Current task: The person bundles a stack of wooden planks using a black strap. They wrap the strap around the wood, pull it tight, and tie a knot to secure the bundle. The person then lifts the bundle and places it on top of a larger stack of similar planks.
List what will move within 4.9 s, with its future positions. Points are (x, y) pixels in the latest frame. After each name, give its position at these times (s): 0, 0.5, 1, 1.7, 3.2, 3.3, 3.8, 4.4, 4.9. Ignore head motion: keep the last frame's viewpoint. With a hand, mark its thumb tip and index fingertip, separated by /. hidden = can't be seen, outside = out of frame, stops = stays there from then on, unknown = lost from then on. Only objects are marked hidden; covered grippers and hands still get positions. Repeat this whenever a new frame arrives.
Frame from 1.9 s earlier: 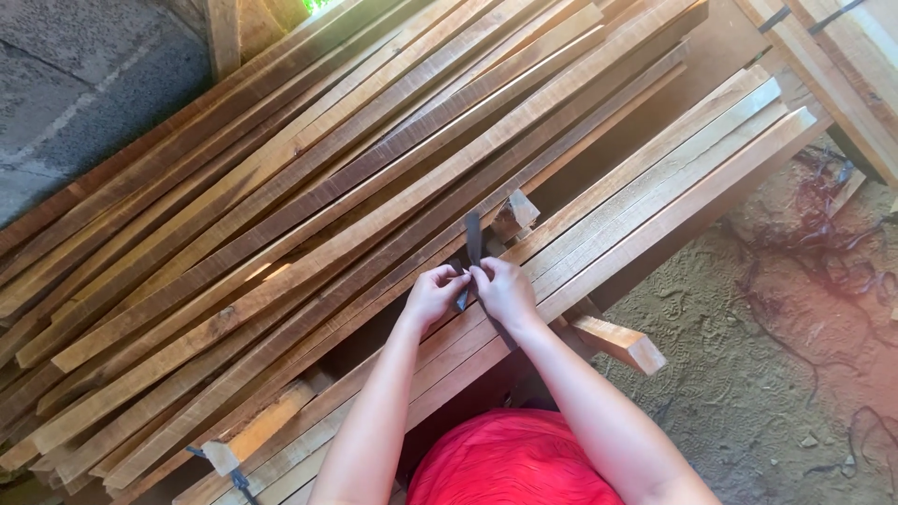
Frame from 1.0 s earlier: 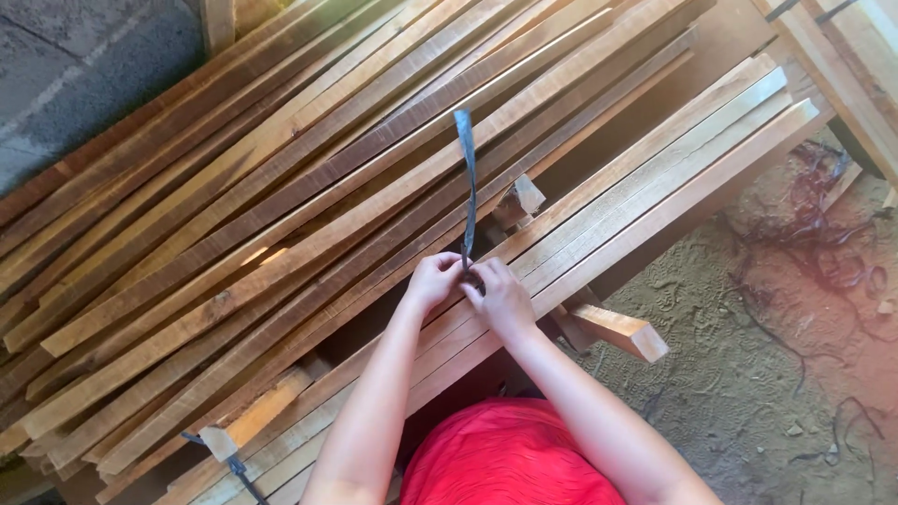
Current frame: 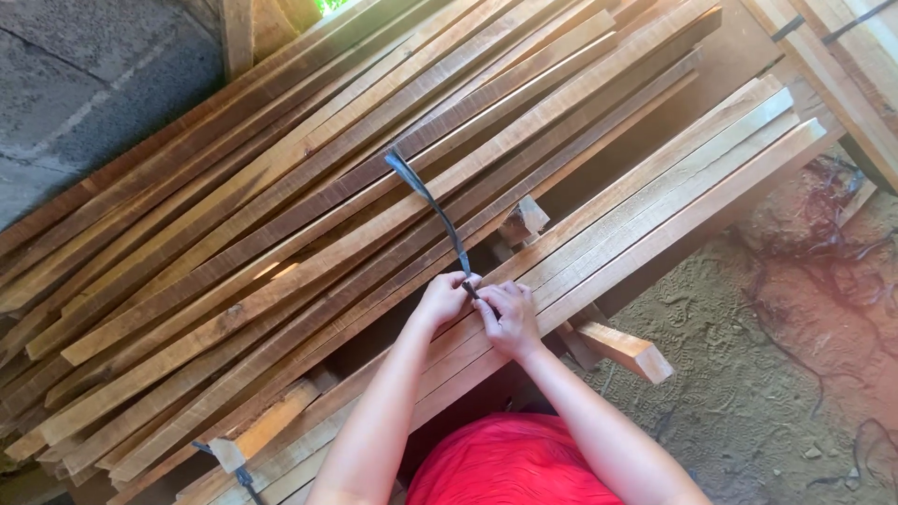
left hand: (474, 275)/(476, 280) (461, 268)/(470, 282) (457, 272)/(467, 284) (459, 262)/(468, 277) (472, 270)/(472, 283) (468, 268)/(475, 281) (460, 266)/(467, 281) (458, 267)/(465, 283) (446, 266)/(457, 277)
right hand: (478, 303)/(478, 304) (473, 283)/(470, 294) (478, 315)/(479, 312) (474, 308)/(474, 301) (486, 288)/(484, 282) (486, 290)/(483, 280) (486, 291)/(485, 291) (480, 325)/(480, 319) (464, 275)/(472, 271)

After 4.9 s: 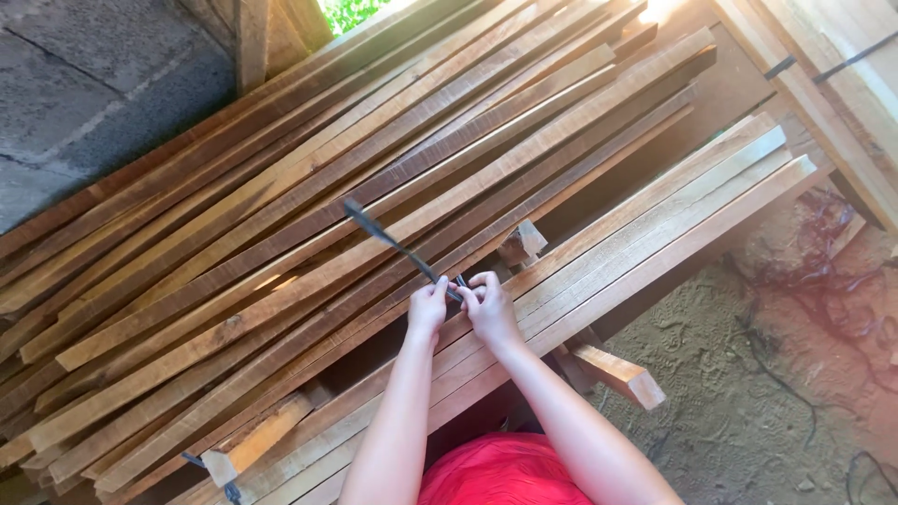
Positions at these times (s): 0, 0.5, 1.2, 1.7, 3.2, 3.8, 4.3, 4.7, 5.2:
black plastic strap: (452, 289) (452, 279) (469, 293) (467, 284) (470, 300) stops
left hand: (445, 278)/(456, 289) (456, 274)/(467, 271) (455, 309)/(460, 304) (462, 303)/(467, 303) (463, 302)/(468, 302) (468, 282)/(466, 293) stops
right hand: (464, 288)/(471, 284) (464, 296)/(460, 296) (465, 298)/(469, 306) (464, 297)/(473, 293) (462, 309)/(476, 307) (476, 330)/(486, 329) (462, 329)/(476, 329) (470, 328)/(480, 329) (476, 311)/(478, 306)

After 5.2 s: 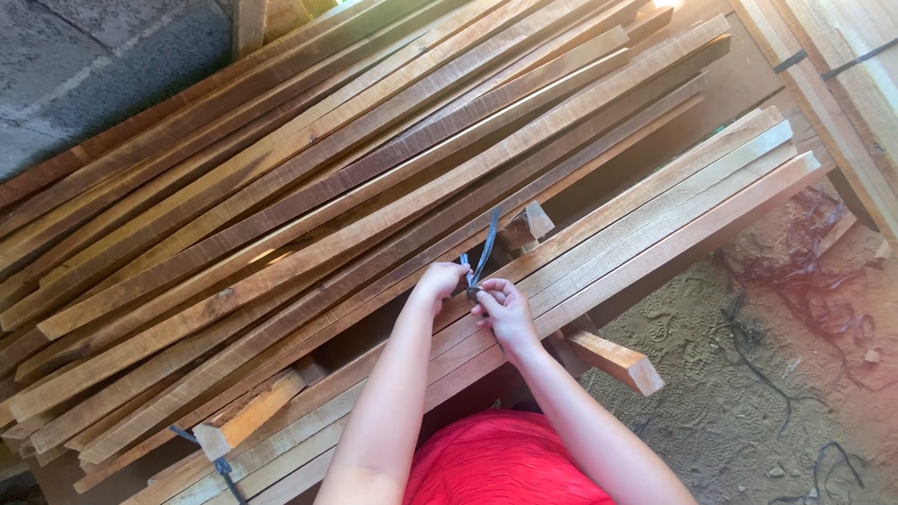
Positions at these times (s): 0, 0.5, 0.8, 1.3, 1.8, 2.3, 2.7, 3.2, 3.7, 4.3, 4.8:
bundle of wooden planks: (442, 355) (442, 355) (442, 355) (442, 355) (442, 355) (442, 355) (451, 342) (444, 349) (411, 367) stops
left hand: (467, 266)/(473, 275) (464, 259)/(468, 269) (466, 259)/(468, 269) (464, 257)/(468, 265) (462, 255)/(466, 264) (477, 262)/(474, 278) (497, 292)/(477, 296) (510, 305)/(477, 295) (483, 373)/(435, 320) (447, 391)/(433, 353) (445, 387)/(439, 356)
right hand: (480, 292)/(482, 287) (468, 293)/(477, 285) (475, 285)/(491, 292) (472, 288)/(490, 300) (468, 292)/(481, 304) (532, 327)/(536, 334) (541, 292)/(522, 296) (547, 294)/(532, 298) (510, 361)/(511, 369) (397, 333)/(438, 314) (391, 339)/(432, 322)

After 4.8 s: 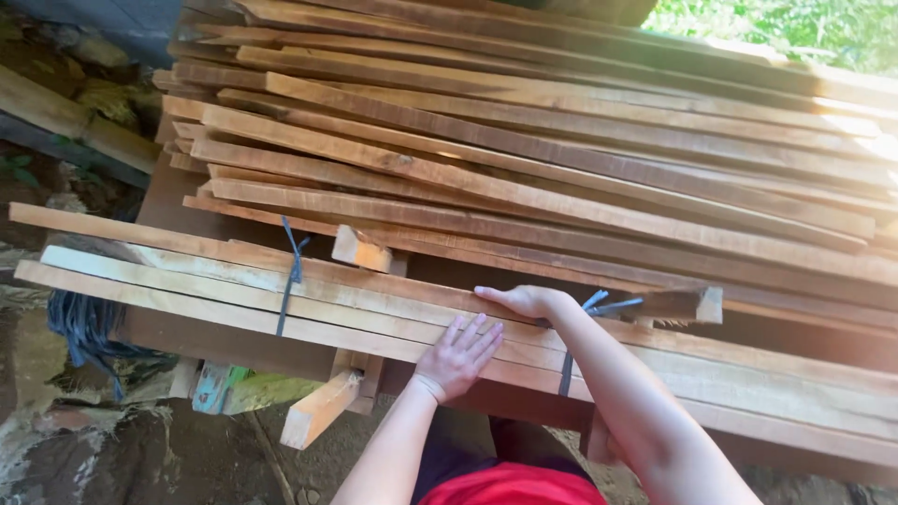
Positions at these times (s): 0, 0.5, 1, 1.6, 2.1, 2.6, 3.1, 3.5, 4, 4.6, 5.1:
bundle of wooden planks: (442, 332) (442, 332) (442, 332) (448, 308) (427, 316) (427, 316) (455, 327) (460, 324) (459, 336) (475, 365) (478, 374)
left hand: (482, 360)/(500, 333) (474, 374)/(469, 351) (264, 297)/(249, 324) (283, 289)/(310, 295) (268, 282)/(244, 311) (478, 350)/(464, 305) (487, 283)/(473, 291) (490, 280)/(475, 288) (483, 332)/(456, 299) (482, 374)/(460, 316) (462, 400)/(458, 340)
right hand: (478, 289)/(506, 307) (448, 302)/(453, 290) (278, 269)/(325, 254) (277, 261)/(325, 265) (294, 269)/(309, 237) (497, 357)/(530, 324) (505, 295)/(525, 303) (506, 293)/(524, 283) (495, 325)/(538, 323) (497, 378)/(551, 341) (506, 415)/(541, 370)

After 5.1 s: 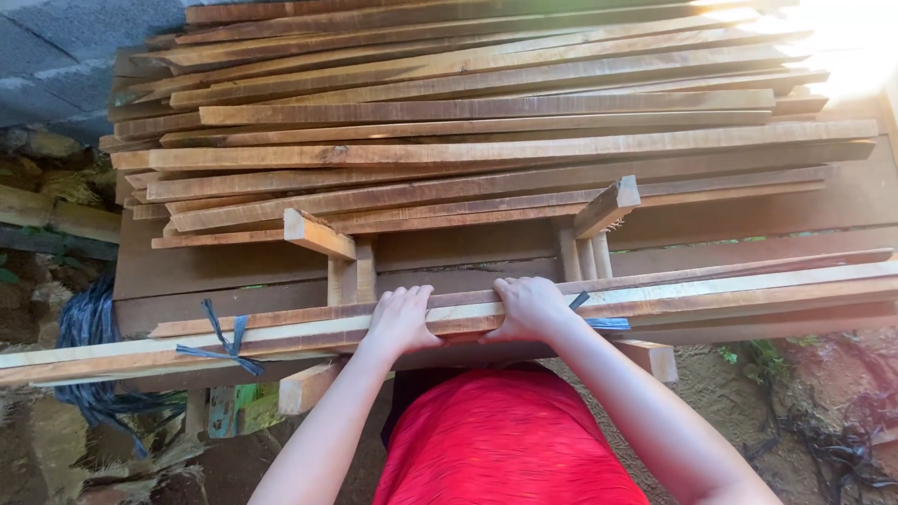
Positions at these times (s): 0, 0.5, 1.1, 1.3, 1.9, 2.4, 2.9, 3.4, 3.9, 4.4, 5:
bundle of wooden planks: (452, 320) (456, 321) (449, 335) (460, 338) (471, 331) (456, 334) (435, 337) (415, 332) (388, 323) (351, 327) (354, 328)
left hand: (442, 346)/(424, 293) (440, 344)/(430, 306) (523, 293)/(510, 289) (586, 297)/(572, 302) (612, 296)/(583, 303) (557, 315)/(549, 284) (441, 351)/(452, 308) (445, 350)/(439, 298) (189, 356)/(149, 381) (228, 347)/(264, 329) (219, 350)/(259, 326)
right hand: (483, 344)/(507, 296) (485, 344)/(499, 299) (553, 353)/(547, 360) (575, 345)/(556, 348) (600, 308)/(563, 311) (551, 364)/(544, 359) (473, 364)/(486, 320) (442, 336)/(452, 305) (273, 336)/(288, 301) (206, 325)/(250, 303) (210, 304)/(238, 304)

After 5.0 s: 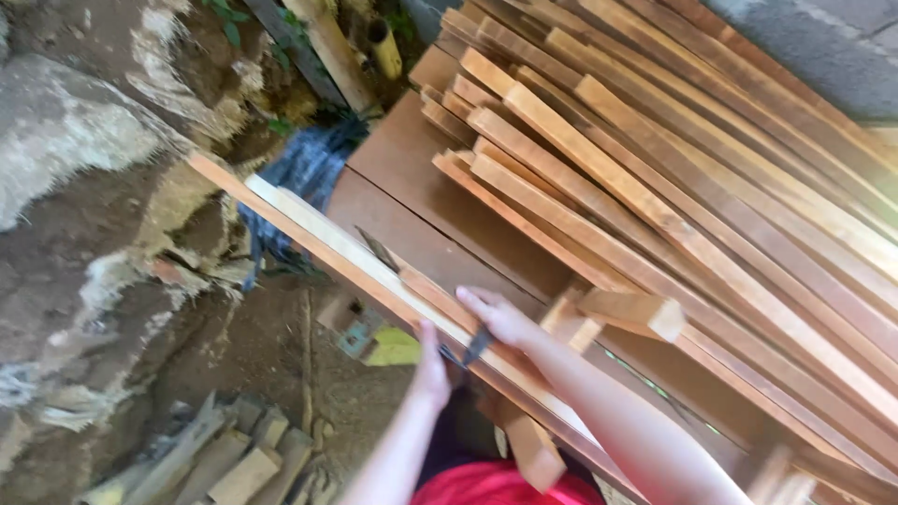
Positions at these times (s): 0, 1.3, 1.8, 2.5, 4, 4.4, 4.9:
bundle of wooden planks: (561, 414) (584, 430) (611, 439) (643, 442) (682, 458) (677, 461) (672, 463)
left hand: (418, 322)/(448, 312) (620, 461)/(608, 448) (598, 434)/(584, 425) outside outside/(794, 488) outside/(759, 475) outside/(779, 475)
right hand: (462, 294)/(459, 291) (622, 407)/(636, 412) (639, 431)/(663, 411) outside outside/(720, 499) outside outside

